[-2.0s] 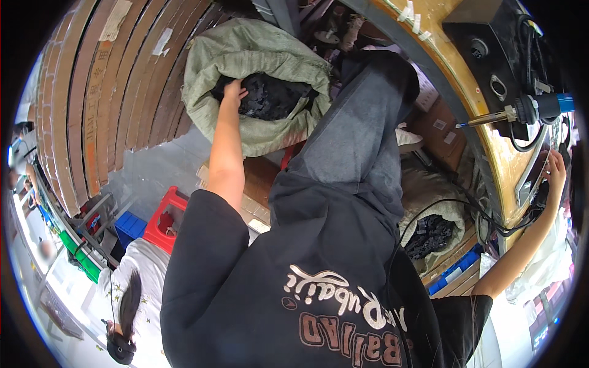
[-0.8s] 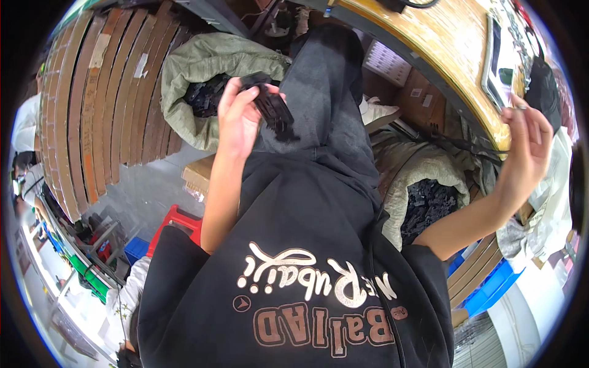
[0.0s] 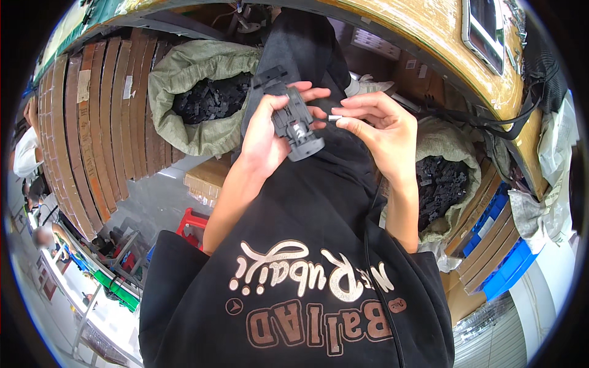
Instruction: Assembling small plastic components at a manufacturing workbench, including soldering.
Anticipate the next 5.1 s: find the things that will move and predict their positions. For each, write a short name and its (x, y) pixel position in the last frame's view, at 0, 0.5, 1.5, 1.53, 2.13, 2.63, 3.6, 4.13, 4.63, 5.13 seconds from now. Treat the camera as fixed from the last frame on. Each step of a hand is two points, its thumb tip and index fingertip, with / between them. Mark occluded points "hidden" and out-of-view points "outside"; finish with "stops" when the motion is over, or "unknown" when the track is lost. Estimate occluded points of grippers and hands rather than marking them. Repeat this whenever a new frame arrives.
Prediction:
long black plastic housing: (289, 113) (270, 103) (257, 135) (257, 135) (261, 147) (264, 153) (262, 149) (261, 154) (261, 156) (253, 156)
small silver slider clip: (335, 118) (329, 115) (326, 116) (326, 116) (327, 120) (328, 121) (328, 126) (330, 127) (333, 130) (325, 135)
left hand: (287, 96)/(310, 84) (296, 110)/(271, 69) (311, 137)/(282, 110) (312, 137)/(283, 110) (309, 141)/(286, 119) (309, 143)/(285, 122) (311, 146)/(283, 119) (310, 149)/(279, 123) (310, 151)/(280, 127) (303, 154)/(268, 130)
right hand: (342, 119)/(345, 104) (336, 119)/(349, 106) (334, 122)/(352, 103) (334, 122)/(351, 103) (331, 125)/(342, 107) (332, 124)/(341, 108) (333, 131)/(340, 114) (334, 132)/(343, 128) (336, 136)/(347, 131) (330, 140)/(342, 137)

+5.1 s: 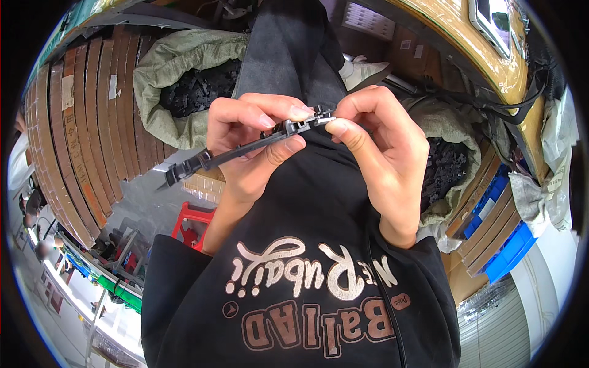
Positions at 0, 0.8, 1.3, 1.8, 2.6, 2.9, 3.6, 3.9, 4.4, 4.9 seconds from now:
long black plastic housing: (247, 149) (252, 151) (253, 156) (255, 160) (257, 125) (249, 136) (251, 146) (252, 150) (257, 170) (263, 176)
small silver slider clip: (327, 121) (336, 119) (337, 115) (337, 115) (346, 119) (342, 115) (343, 121) (344, 124) (347, 139) (350, 139)
left hand: (303, 143)/(262, 118) (312, 148)/(266, 117) (314, 147)/(263, 123) (317, 147)/(263, 127) (314, 136)/(267, 104) (317, 139)/(268, 108) (320, 148)/(271, 119) (318, 152)/(272, 123) (320, 165)/(272, 143) (326, 164)/(283, 146)
right hand: (333, 126)/(346, 122) (335, 124)/(346, 99) (337, 122)/(346, 102) (346, 118)/(359, 117) (355, 125)/(363, 121) (349, 123)/(360, 121) (349, 127)/(360, 127) (348, 129)/(360, 130) (344, 144)/(352, 118) (360, 139)/(347, 117)

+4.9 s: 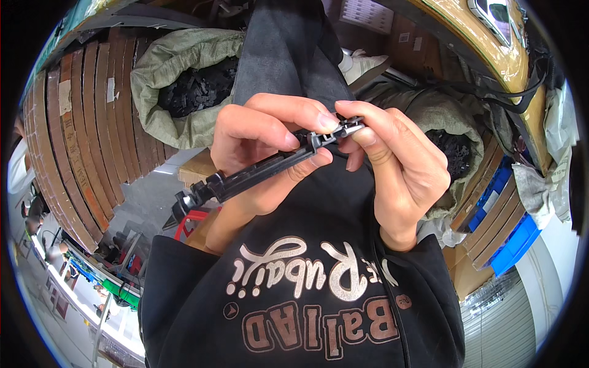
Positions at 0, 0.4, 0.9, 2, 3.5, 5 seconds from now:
long black plastic housing: (262, 171) (258, 162) (241, 143) (241, 150) (243, 157) (250, 164)
small silver slider clip: (353, 130) (348, 128) (337, 116) (343, 124) stops
left hand: (328, 157)/(282, 139) (332, 156)/(286, 128) (332, 137)/(297, 102) (334, 147)/(309, 107) (336, 144)/(320, 110) (340, 148)/(309, 113)
right hand: (363, 129)/(349, 106) (356, 125)/(345, 108) (341, 118)/(348, 97) (356, 124)/(368, 115) (352, 131)/(367, 120) (352, 122)/(363, 114)

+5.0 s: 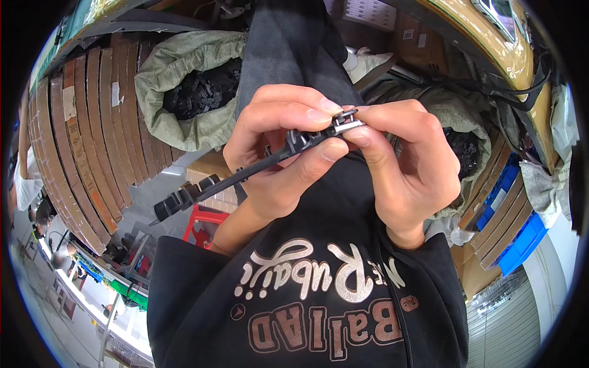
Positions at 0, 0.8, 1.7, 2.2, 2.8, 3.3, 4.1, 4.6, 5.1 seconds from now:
long black plastic housing: (253, 169) (255, 172) (248, 170) (248, 181) (250, 181) (251, 174) (243, 162) (251, 165) (247, 172)
small silver slider clip: (348, 126) (355, 143) (349, 138) (344, 144) (342, 145) (343, 137) (343, 128) (342, 125) (337, 131)
left hand: (343, 151)/(310, 117) (349, 166)/(325, 131) (344, 161)/(316, 128) (340, 160)/(314, 136) (339, 157)/(315, 138) (338, 147)/(311, 131) (338, 146)/(306, 114) (340, 143)/(314, 115) (335, 145)/(311, 123)
right hand: (356, 125)/(366, 116) (356, 153)/(375, 136) (351, 144)/(369, 132) (341, 143)/(354, 119) (352, 139)/(346, 116) (349, 136)/(341, 108) (344, 132)/(357, 122) (342, 128)/(356, 121) (335, 135)/(344, 114)

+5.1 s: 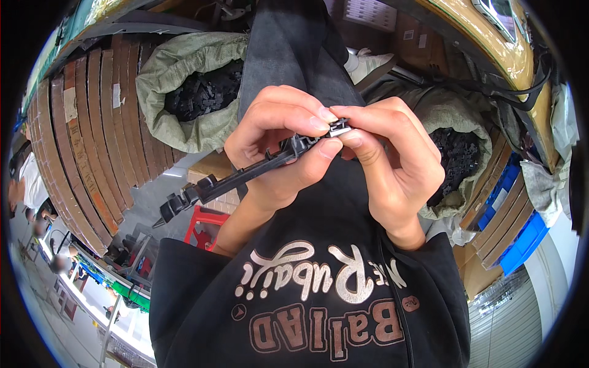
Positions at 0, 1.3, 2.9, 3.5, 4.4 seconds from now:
long black plastic housing: (251, 172) (259, 177) (260, 177) (265, 178) (256, 174)
small silver slider clip: (340, 132) (352, 138) (356, 139) (362, 143) (352, 145)
left hand: (339, 145)/(315, 123) (350, 154)/(322, 128) (355, 158)/(329, 133) (359, 163)/(332, 136) (348, 164)/(328, 137)
right hand: (338, 135)/(347, 115) (347, 138)/(360, 131) (348, 140)/(362, 132) (359, 142)/(368, 138) (346, 143)/(359, 140)

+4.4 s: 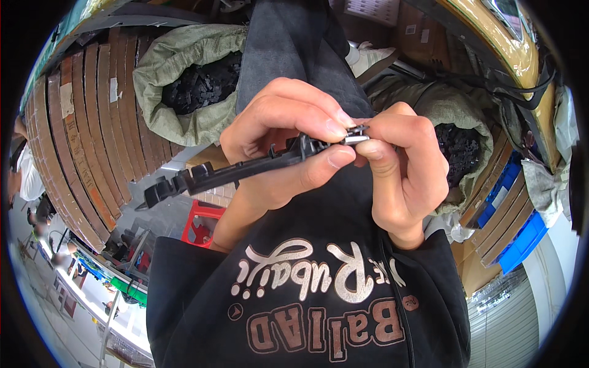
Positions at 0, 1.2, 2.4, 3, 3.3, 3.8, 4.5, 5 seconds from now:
long black plastic housing: (253, 168) (239, 150) (256, 222) (258, 207) (258, 205) (237, 156) (246, 124) (244, 140)
small silver slider clip: (356, 139) (387, 150) (375, 157) (370, 152) (369, 153) (373, 149) (379, 125) (354, 152)
left hand: (351, 159)/(331, 130) (359, 162)/(340, 125) (363, 158)/(373, 141) (364, 160)/(367, 137) (363, 155)/(371, 137) (366, 161)/(360, 135) (344, 132)/(354, 105) (271, 149)/(326, 79)
right hand: (350, 137)/(364, 133) (375, 157)/(399, 133) (380, 153)/(392, 139) (387, 141)/(387, 129) (387, 139)/(386, 131) (384, 152)/(390, 122) (385, 130)/(402, 121) (364, 159)/(378, 143)

